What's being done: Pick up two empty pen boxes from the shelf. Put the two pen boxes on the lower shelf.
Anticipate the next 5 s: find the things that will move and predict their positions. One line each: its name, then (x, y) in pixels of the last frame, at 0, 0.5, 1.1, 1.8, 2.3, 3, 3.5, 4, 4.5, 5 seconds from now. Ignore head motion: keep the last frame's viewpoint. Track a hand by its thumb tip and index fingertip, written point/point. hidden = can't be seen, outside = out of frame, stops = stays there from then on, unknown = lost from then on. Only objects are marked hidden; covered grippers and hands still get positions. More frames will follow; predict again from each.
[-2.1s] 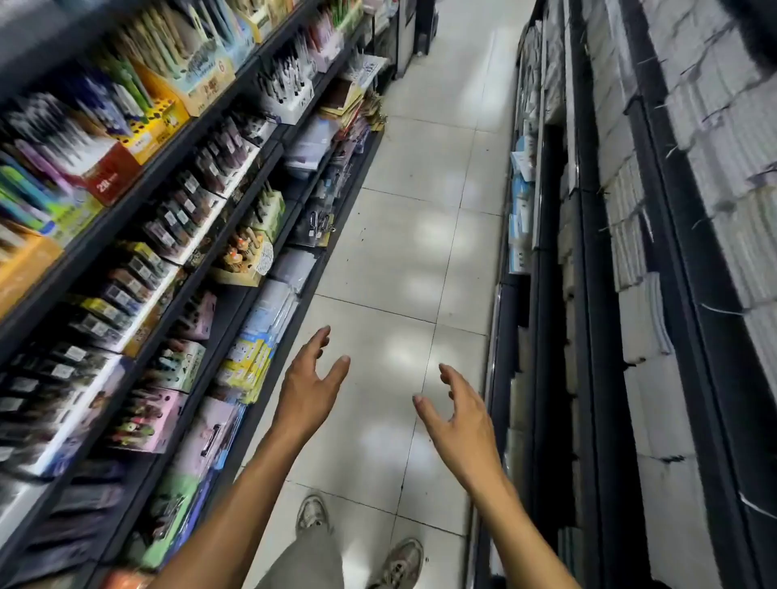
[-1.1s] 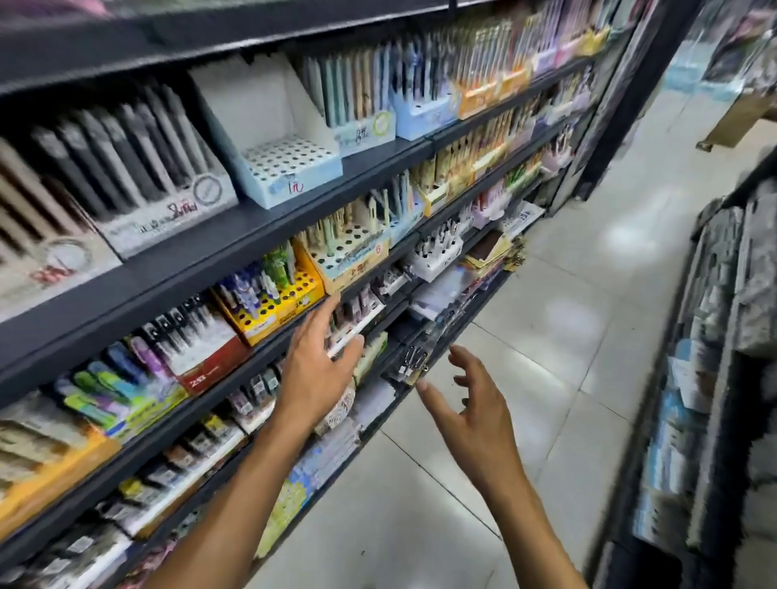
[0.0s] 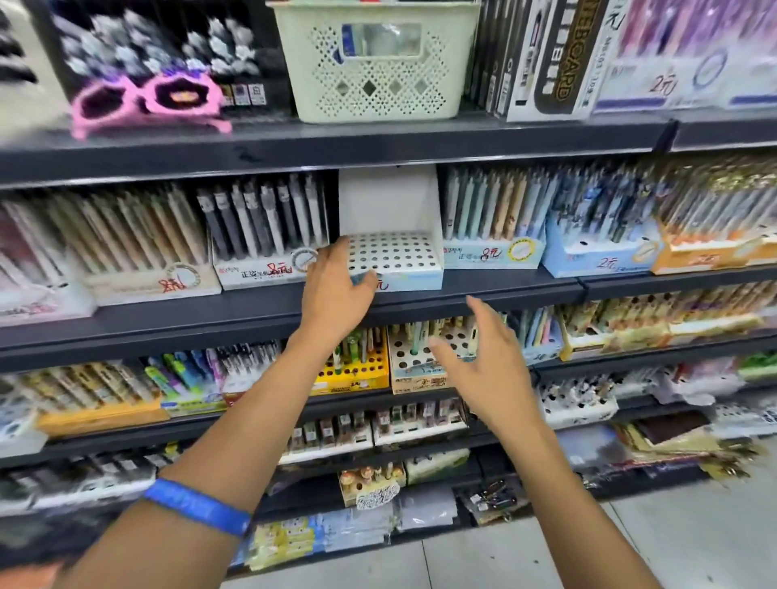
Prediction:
white and blue perforated pen box: (391, 233) (390, 237) (330, 254) (287, 259) (281, 268) (272, 279) (326, 275) (527, 384) outside outside
white and green perforated pen box: hidden hidden (414, 208) (387, 214) (384, 232) (386, 239) (463, 288) (688, 536) outside outside
left hand: (372, 270)/(348, 237) (380, 268)/(336, 242) (304, 288)/(268, 256) (255, 290)/(220, 262) (247, 303)/(213, 277) (238, 318)/(206, 294) (285, 319)/(257, 289) (489, 417)/(476, 377) outside/(767, 507) outside
right hand: (435, 332)/(467, 292) (418, 273)/(436, 263) (409, 266)/(402, 275) (375, 266)/(380, 229) (400, 238)/(409, 226) (444, 246)/(447, 252) (532, 315)/(535, 328) outside outside outside

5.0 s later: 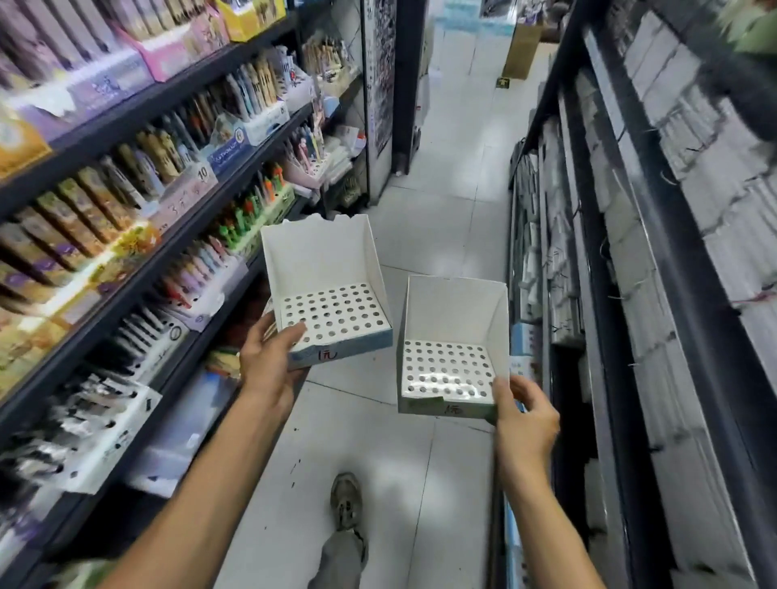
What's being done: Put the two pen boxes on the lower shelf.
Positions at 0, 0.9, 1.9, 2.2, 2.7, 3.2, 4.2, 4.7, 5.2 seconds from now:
white and blue perforated pen box: (325, 291) (390, 128) (385, 60) (370, 62) (359, 61) (367, 70) (376, 14) outside outside
white and green perforated pen box: (454, 347) (465, 142) (439, 55) (414, 50) (392, 51) (395, 55) (398, 6) outside outside
left hand: (308, 322)/(285, 306) (381, 140)/(367, 139) (385, 68)/(374, 71) (373, 68)/(362, 73) (372, 66)/(361, 73) (379, 76)/(368, 82) (386, 22)/(376, 22) outside outside
right hand: (499, 370)/(500, 366) (491, 167)/(492, 166) (459, 66)/(458, 68) (429, 58)/(429, 58) (404, 55)/(402, 57) (410, 59)/(409, 61) (409, 10)/(409, 8) outside outside

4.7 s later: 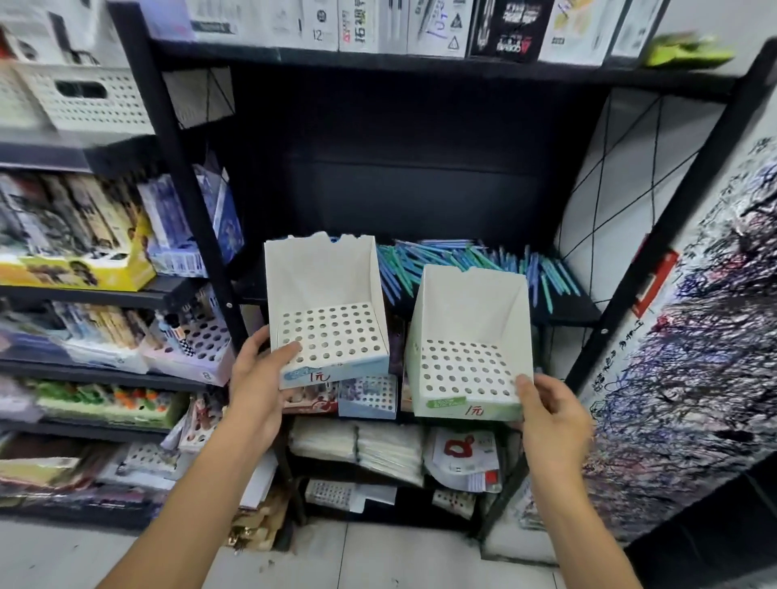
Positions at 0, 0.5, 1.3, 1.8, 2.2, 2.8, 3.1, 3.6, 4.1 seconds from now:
white and blue perforated pen box: (327, 312) (266, 254) (292, 199) (277, 216) (281, 229) (274, 258) (280, 254) (276, 236) (240, 248)
white and green perforated pen box: (471, 344) (419, 268) (390, 193) (383, 196) (364, 186) (306, 198) (312, 197) (348, 152) (291, 216)
left hand: (298, 345)/(283, 325) (238, 282)/(223, 266) (275, 226)/(256, 220) (260, 242)/(242, 238) (259, 253)/(241, 246) (242, 287)/(235, 274) (251, 279)/(243, 272) (259, 264)/(240, 256) (252, 268)/(239, 262)
right hand: (526, 375)/(527, 373) (466, 286)/(467, 285) (424, 198)/(424, 198) (421, 204)/(418, 203) (403, 196)/(401, 196) (349, 203)/(343, 197) (356, 198)/(350, 193) (394, 185)/(385, 184) (337, 218)/(329, 216)

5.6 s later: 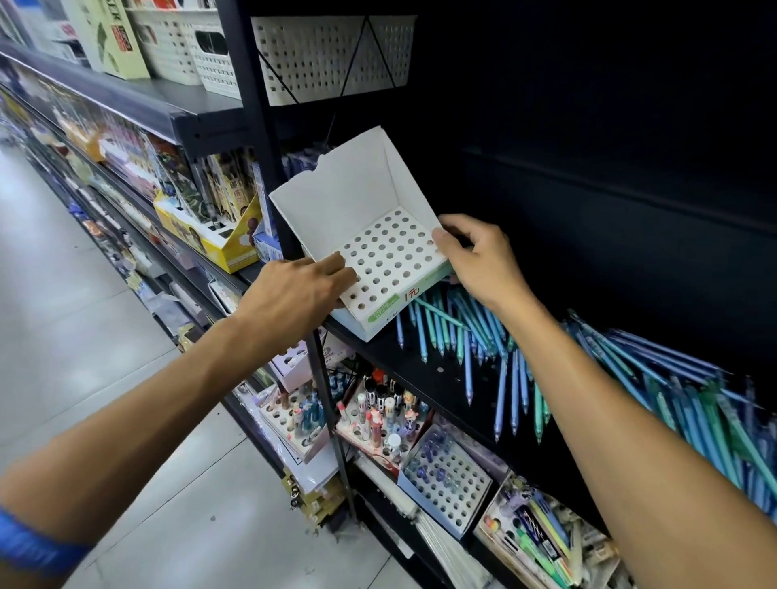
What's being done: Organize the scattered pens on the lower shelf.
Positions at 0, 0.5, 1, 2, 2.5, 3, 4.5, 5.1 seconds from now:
white and blue perforated pen box: (352, 318) (370, 312) (377, 290) (369, 290) (380, 285) (378, 287) (377, 264) (380, 213)
white and green perforated pen box: (367, 231) (371, 227) (369, 203) (375, 201) (377, 202) (378, 199) (413, 219) (430, 225)
pile of blue and green pens: (595, 370) (595, 370) (590, 355) (597, 360) (598, 363) (587, 361) (594, 368) (584, 370)
left hand: (334, 294)/(334, 286) (332, 293)/(337, 291) (334, 270)/(342, 266) (330, 263)/(345, 264) (337, 268)/(349, 260) (342, 262)/(348, 259) (361, 263)/(376, 260) (403, 318)/(404, 301)
right hand: (437, 230)/(426, 221) (463, 259)/(461, 244) (434, 291)/(432, 267) (415, 330)/(407, 304) (412, 289)/(417, 265) (421, 298)/(415, 284) (456, 313)/(444, 301) (462, 298)/(465, 314)

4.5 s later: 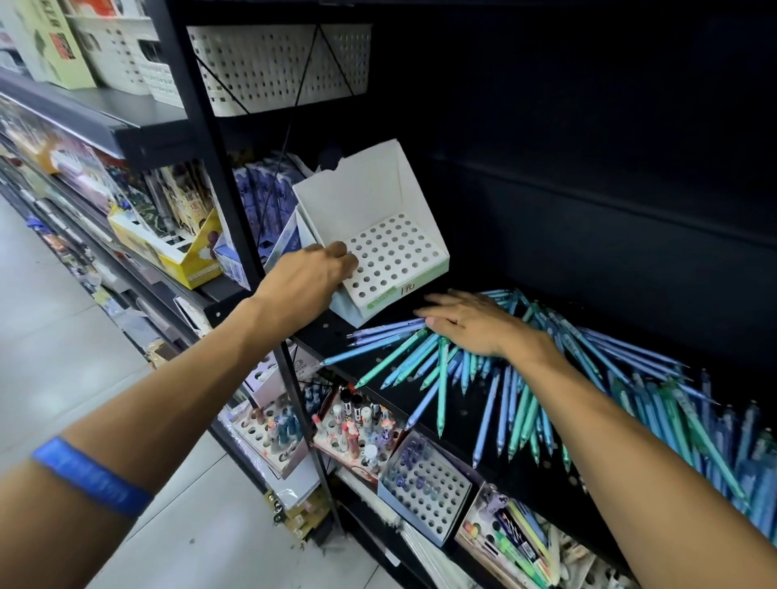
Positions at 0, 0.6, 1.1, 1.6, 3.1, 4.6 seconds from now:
white and blue perforated pen box: (330, 279) (346, 256) stops
white and green perforated pen box: (376, 228) (393, 234) (405, 231) (479, 186) (443, 226) (443, 226)
pile of blue and green pens: (559, 370) (549, 373) (549, 373) (549, 373) (556, 380) (595, 414)
left hand: (326, 274)/(342, 271) (369, 329)/(370, 311) (372, 307)/(380, 305) (363, 297)/(369, 278) (423, 371)/(408, 313) (617, 334)/(614, 296)
right hand: (425, 320)/(414, 309) (430, 305)/(434, 321) (458, 247)/(473, 244) (535, 221)/(529, 240) (481, 307)/(487, 292) (765, 456)/outside

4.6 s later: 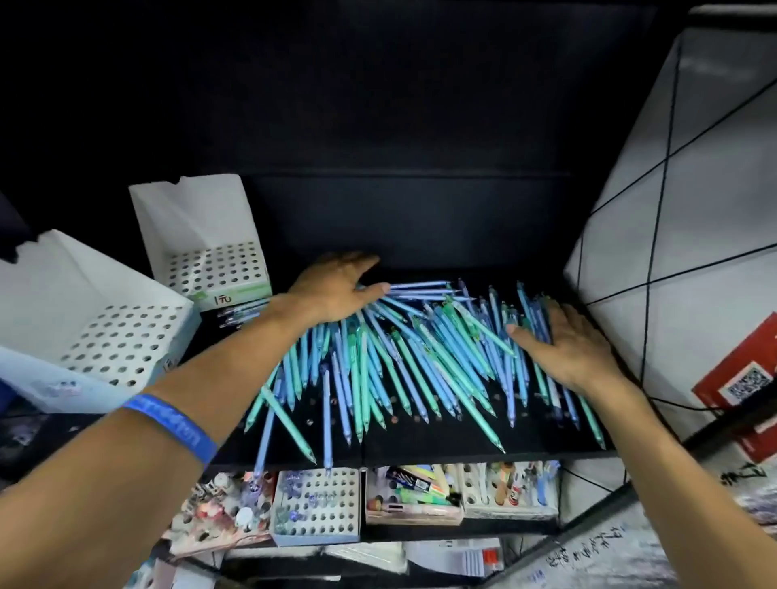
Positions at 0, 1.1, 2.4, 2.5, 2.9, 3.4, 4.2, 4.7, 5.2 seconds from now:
pile of blue and green pens: (413, 352) (356, 362) (367, 365) (364, 364) (358, 366) (368, 363) (374, 354) (385, 365) (327, 434)
left hand: (397, 284)/(384, 252) (276, 311)/(254, 290) (401, 300)/(405, 294) (400, 302)/(403, 291) (290, 328)/(278, 296) (258, 363)/(231, 338) (291, 356)/(251, 330) (275, 354)/(245, 329) outside/(119, 517)
right hand: (508, 323)/(545, 297) (447, 327)/(474, 299) (452, 323)/(479, 294) (449, 317)/(478, 291) (427, 324)/(456, 291) (397, 302)/(406, 275) (361, 395)/(372, 370) (310, 442)/(322, 421) outside/(330, 558)

